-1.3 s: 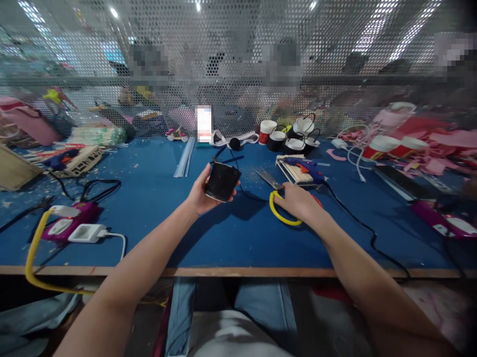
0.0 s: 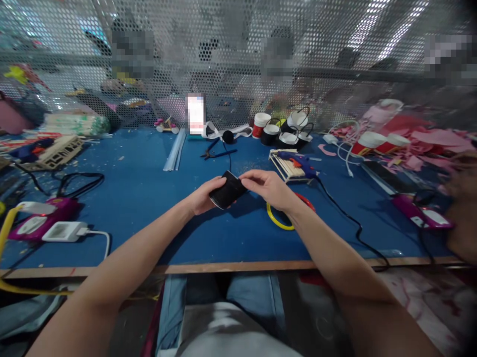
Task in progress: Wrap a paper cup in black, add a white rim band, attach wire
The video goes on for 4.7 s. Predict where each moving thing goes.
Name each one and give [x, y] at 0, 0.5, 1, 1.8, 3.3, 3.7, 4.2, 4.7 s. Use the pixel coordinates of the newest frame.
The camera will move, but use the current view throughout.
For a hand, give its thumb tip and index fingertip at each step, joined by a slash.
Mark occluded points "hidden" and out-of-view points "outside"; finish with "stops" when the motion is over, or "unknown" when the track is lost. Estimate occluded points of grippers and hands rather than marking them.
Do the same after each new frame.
black-wrapped paper cup: [227, 190] [230, 190] [232, 191] [235, 193] [228, 183] [221, 182] stops
blue hot glue gun: [300, 164] [300, 164] [300, 164] [300, 164] [304, 151] [285, 161] [281, 172] [276, 179]
left hand: [227, 178]/[236, 182] [231, 181]/[232, 181] [233, 181]/[234, 182] [236, 184]/[237, 185] [228, 179]/[226, 175] [220, 170]/[218, 176] stops
right hand: [243, 180]/[239, 181] [244, 183]/[242, 187] [244, 180]/[245, 186] [248, 173]/[246, 186] [301, 164]/[309, 157] [279, 183]/[279, 183] [268, 188]/[269, 188] [264, 190]/[270, 193]

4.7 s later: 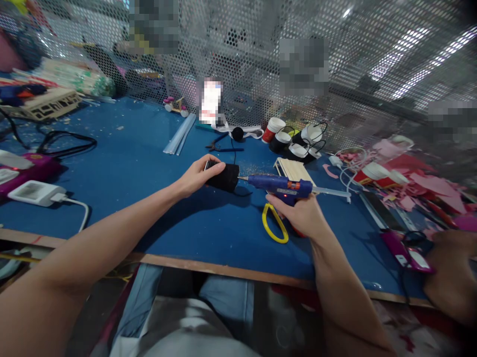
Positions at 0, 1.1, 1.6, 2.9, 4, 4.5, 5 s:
black-wrapped paper cup: [223, 177] [224, 177] [224, 180] [225, 183] [231, 181] [234, 176] [230, 180]
blue hot glue gun: [282, 187] [287, 183] [288, 182] [283, 180] [288, 172] [309, 163] [305, 172]
left hand: [225, 165]/[222, 167] [225, 165]/[223, 169] [225, 164]/[225, 172] [224, 165]/[229, 174] [228, 175]/[230, 171] [233, 191]/[233, 169] [210, 172]/[220, 160]
right hand: [267, 196]/[272, 201] [270, 194]/[278, 204] [271, 194]/[273, 200] [271, 191]/[268, 198] [277, 182]/[272, 186] [303, 168]/[309, 179] [302, 171]/[311, 173]

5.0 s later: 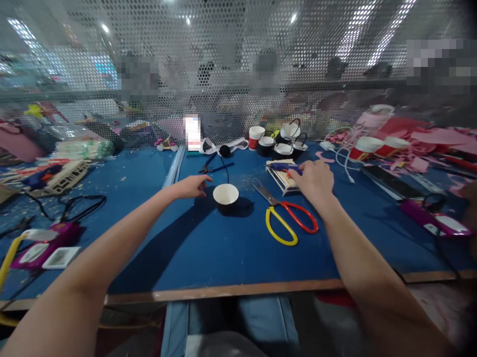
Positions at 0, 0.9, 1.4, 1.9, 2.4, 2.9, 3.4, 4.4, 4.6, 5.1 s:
white ribbon: [212, 149] [212, 149] [229, 147] [221, 149] [223, 148] [231, 151] [221, 177] [223, 220] [226, 215] [222, 214]
spool of black wire: [224, 151] [228, 150] [260, 161] stops
left hand: [207, 195]/[213, 181] [229, 150]/[227, 145] [226, 153]/[225, 149] [214, 152]/[210, 149] [215, 149]/[213, 147] [213, 145]/[212, 148] [212, 164]/[213, 164] [223, 222]/[220, 221] [219, 216]/[219, 218] [217, 216]/[216, 217]
right hand: [290, 169]/[299, 168] [276, 172]/[279, 177] [275, 174]/[277, 178] [274, 174]/[276, 179] [275, 174]/[277, 179] [255, 173]/[254, 161] [233, 182]/[229, 181] [231, 222]/[235, 221] [238, 215]/[241, 215] [236, 210]/[239, 211]

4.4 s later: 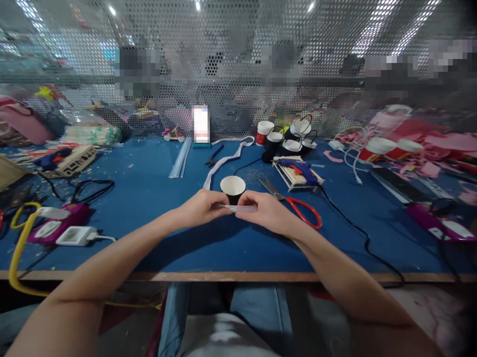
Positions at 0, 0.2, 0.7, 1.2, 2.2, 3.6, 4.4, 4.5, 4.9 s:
black-wrapped paper cup: [233, 189] [233, 189] [233, 189] [233, 189] [233, 189] [237, 197] [236, 218] [236, 217] [237, 212]
white ribbon: [232, 208] [235, 205] [232, 204] [233, 198] [233, 196] [233, 203] [232, 226] [232, 223] [234, 220]
left hand: [230, 212]/[226, 211] [225, 207]/[225, 208] [223, 206]/[222, 208] [219, 198]/[217, 202] [223, 195]/[219, 195] [224, 198]/[222, 197] [218, 216]/[215, 212] [219, 217]/[215, 212] [223, 214]/[219, 210]
right hand: [238, 213]/[241, 212] [245, 206]/[247, 207] [243, 202]/[245, 203] [245, 195]/[247, 199] [247, 190]/[248, 189] [240, 207]/[249, 198] [245, 227]/[249, 211] [245, 223]/[246, 209] [246, 221]/[238, 202]

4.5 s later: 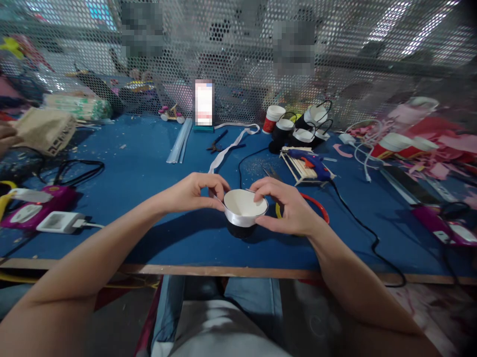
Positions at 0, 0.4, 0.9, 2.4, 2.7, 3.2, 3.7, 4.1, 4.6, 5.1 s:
black-wrapped paper cup: [244, 211] [245, 206] [251, 218] [253, 250] [255, 257] [244, 187] stops
white ribbon: [240, 219] [241, 216] [247, 226] [250, 256] [253, 261] [237, 182] [243, 185] [245, 194] [239, 179] [217, 160]
left hand: [225, 211]/[221, 205] [230, 209]/[224, 203] [230, 209]/[228, 208] [235, 227]/[245, 223] [234, 233]/[244, 235] [229, 195]/[226, 195] [235, 196]/[238, 183] [238, 202]/[246, 190] [233, 186]/[231, 179] [209, 156]/[201, 154]
right hand: [255, 220]/[257, 204] [255, 217]/[247, 195] [257, 229]/[244, 202] [270, 257]/[245, 213] [276, 261]/[239, 208] [248, 198]/[251, 166] [243, 198]/[247, 170] [240, 201]/[243, 171] [243, 200]/[251, 164] [247, 201]/[247, 175]

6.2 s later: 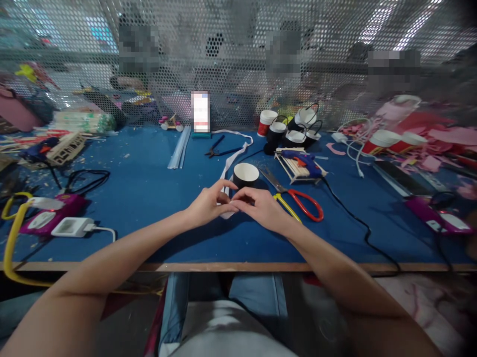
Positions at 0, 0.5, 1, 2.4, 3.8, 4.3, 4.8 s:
scissors with red and yellow handles: [289, 198] [289, 198] [286, 198] [268, 212] [264, 207] [288, 194] [287, 195]
white ribbon: [227, 206] [235, 200] [229, 189] [213, 171] [220, 181] [215, 172] [217, 175]
left hand: [239, 209]/[235, 191] [236, 203]/[232, 212] [229, 193]/[224, 201] [216, 173]/[213, 179] [223, 184]/[219, 192] [215, 175]/[213, 184] [217, 174]/[218, 178]
right hand: [234, 202]/[232, 204] [241, 195]/[239, 198] [287, 202]/[285, 187] [279, 210]/[256, 211] [271, 191]/[253, 209] [282, 194]/[289, 185] [234, 199]/[233, 189]

